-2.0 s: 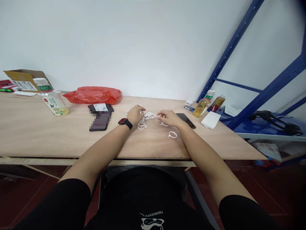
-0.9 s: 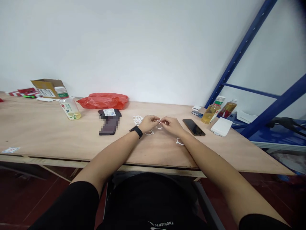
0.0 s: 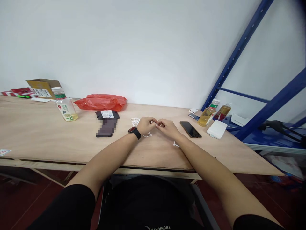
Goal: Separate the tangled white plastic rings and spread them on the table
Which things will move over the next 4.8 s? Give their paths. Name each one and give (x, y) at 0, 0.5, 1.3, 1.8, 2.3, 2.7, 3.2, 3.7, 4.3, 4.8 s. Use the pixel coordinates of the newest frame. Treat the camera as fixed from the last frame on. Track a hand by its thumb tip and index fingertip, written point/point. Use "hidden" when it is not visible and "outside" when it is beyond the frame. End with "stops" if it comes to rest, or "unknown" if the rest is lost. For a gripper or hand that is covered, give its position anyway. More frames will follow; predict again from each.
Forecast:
pile of white plastic rings: (136, 121) (136, 121) (136, 121) (136, 121) (136, 121) (136, 121) (136, 121) (149, 123) (148, 125) (146, 121)
white plastic ring: (176, 144) (176, 144) (175, 141) (153, 120) (153, 121) (152, 122) (152, 120) hidden hidden hidden
left hand: (154, 123)/(156, 123) (147, 122)/(148, 120) (152, 123)/(152, 123) (150, 118)/(151, 122) (150, 119)/(152, 121) (150, 121)/(151, 124) (150, 119)/(150, 121) (150, 124)/(147, 118) (147, 134)/(145, 119) (148, 129)/(144, 117)
right hand: (156, 126)/(156, 125) (175, 139)/(171, 134) (173, 141)/(173, 139) (153, 118)/(153, 119) (154, 120)/(155, 120) (153, 123)/(150, 120) (154, 121)/(150, 118) (152, 124)/(150, 118) (148, 130)/(149, 119) (147, 125)/(148, 117)

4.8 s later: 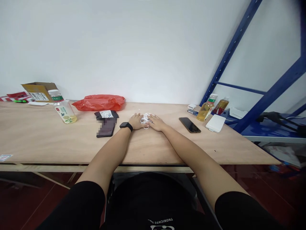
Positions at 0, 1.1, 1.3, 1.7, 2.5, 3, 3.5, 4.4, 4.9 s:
white plastic ring: hidden hidden hidden hidden (151, 125) (150, 126) (151, 124) (162, 135) (162, 135)
left hand: (148, 127)/(143, 115) (144, 115)/(142, 111) (144, 118)/(143, 116) (151, 127)/(152, 125) (150, 129)/(152, 126) (149, 128)/(151, 127) (149, 125)/(151, 125) (143, 119)/(143, 120) (146, 124)/(145, 121)
right hand: (146, 123)/(147, 116) (147, 122)/(146, 116) (147, 123)/(147, 120) (152, 128)/(149, 125) (153, 126)/(152, 127) (151, 127)/(149, 128) (153, 125)/(150, 125) (158, 124)/(154, 123) (155, 125)/(154, 122)

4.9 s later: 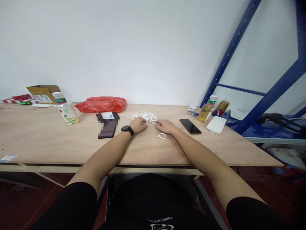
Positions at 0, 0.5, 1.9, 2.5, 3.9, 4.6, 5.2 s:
white plastic ring: hidden (152, 123) (154, 125) (158, 129) (161, 137) stops
white plastic ring: hidden hidden hidden hidden (151, 120) (156, 129) (169, 135)
left hand: (146, 125)/(146, 122) (150, 125)/(151, 124) (152, 122)/(153, 122) (147, 119)/(147, 120) (149, 117)/(148, 119) (147, 126)/(146, 123) (148, 119)/(150, 117)
right hand: (156, 126)/(154, 123) (154, 125)/(154, 126) (153, 127)/(149, 120) (158, 126)/(157, 126) (154, 123)/(152, 123) (153, 132)/(154, 132) (154, 125)/(152, 118)

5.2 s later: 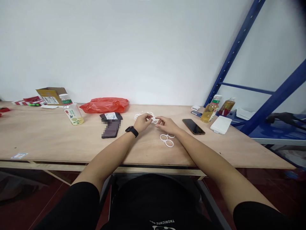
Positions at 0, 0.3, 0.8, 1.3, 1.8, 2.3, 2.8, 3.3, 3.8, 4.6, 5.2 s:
white plastic ring: (155, 121) (158, 121) (156, 124) (163, 129) (166, 130) (170, 130) (173, 131) (173, 131) hidden hidden hidden
left hand: (151, 119)/(152, 118) (156, 124)/(157, 118) (157, 127)/(159, 123) (148, 125)/(147, 122) (148, 122)/(149, 123) (155, 124)/(155, 126) (153, 121)/(151, 125) (149, 119)/(148, 121) (153, 119)/(153, 117) (155, 120)/(154, 118) (152, 126)/(150, 121)
right hand: (156, 125)/(154, 118) (156, 120)/(155, 117) (155, 125)/(154, 124) (159, 125)/(162, 126) (160, 127)/(159, 127) (157, 121)/(157, 119) (159, 118)/(162, 118) (162, 116)/(164, 117) (157, 122)/(159, 121) (161, 119)/(159, 119) (160, 127)/(158, 129)

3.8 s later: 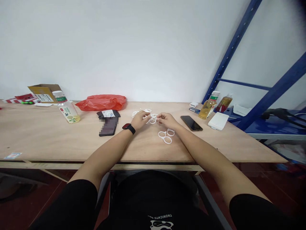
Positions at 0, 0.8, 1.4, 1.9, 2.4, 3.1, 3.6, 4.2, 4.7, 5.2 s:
white plastic ring: hidden hidden hidden hidden (153, 120) (153, 123) (153, 122) (162, 126) (164, 130) (164, 130)
left hand: (151, 117)/(151, 115) (153, 118)/(152, 115) (150, 123)/(148, 119) (150, 122)/(150, 122) (154, 119)/(154, 120) (155, 120)/(154, 121) (154, 119)/(154, 120) (142, 119)/(141, 118) (145, 116)/(144, 116) (156, 123)/(154, 124)
right hand: (155, 119)/(157, 118) (159, 116)/(157, 116) (158, 124)/(156, 126) (156, 123)/(154, 123) (154, 122)/(153, 123) (156, 121)/(154, 122) (155, 121)/(154, 121) (161, 123)/(156, 122) (156, 122)/(154, 122) (156, 118)/(154, 116)

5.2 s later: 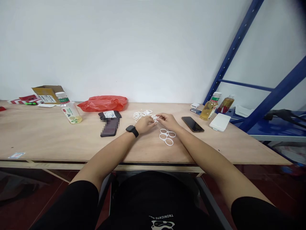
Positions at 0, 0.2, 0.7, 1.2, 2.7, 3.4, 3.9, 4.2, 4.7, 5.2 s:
white plastic ring: (155, 119) (155, 120) (155, 122) (160, 124) (160, 132) stops
left hand: (157, 123)/(155, 125) (156, 123)/(155, 125) (156, 121)/(156, 121) (149, 119)/(149, 119) (153, 127)/(152, 124) (155, 121)/(156, 122) (155, 121)/(156, 121) (155, 121)/(155, 121) stops
right hand: (157, 119)/(155, 117) (157, 120)/(155, 119) (157, 121)/(155, 122) (160, 123)/(158, 123) (161, 120)/(158, 119) (157, 119)/(154, 120) (156, 120)/(154, 117) (155, 121)/(155, 117) (154, 122)/(154, 121) (155, 121)/(154, 122)

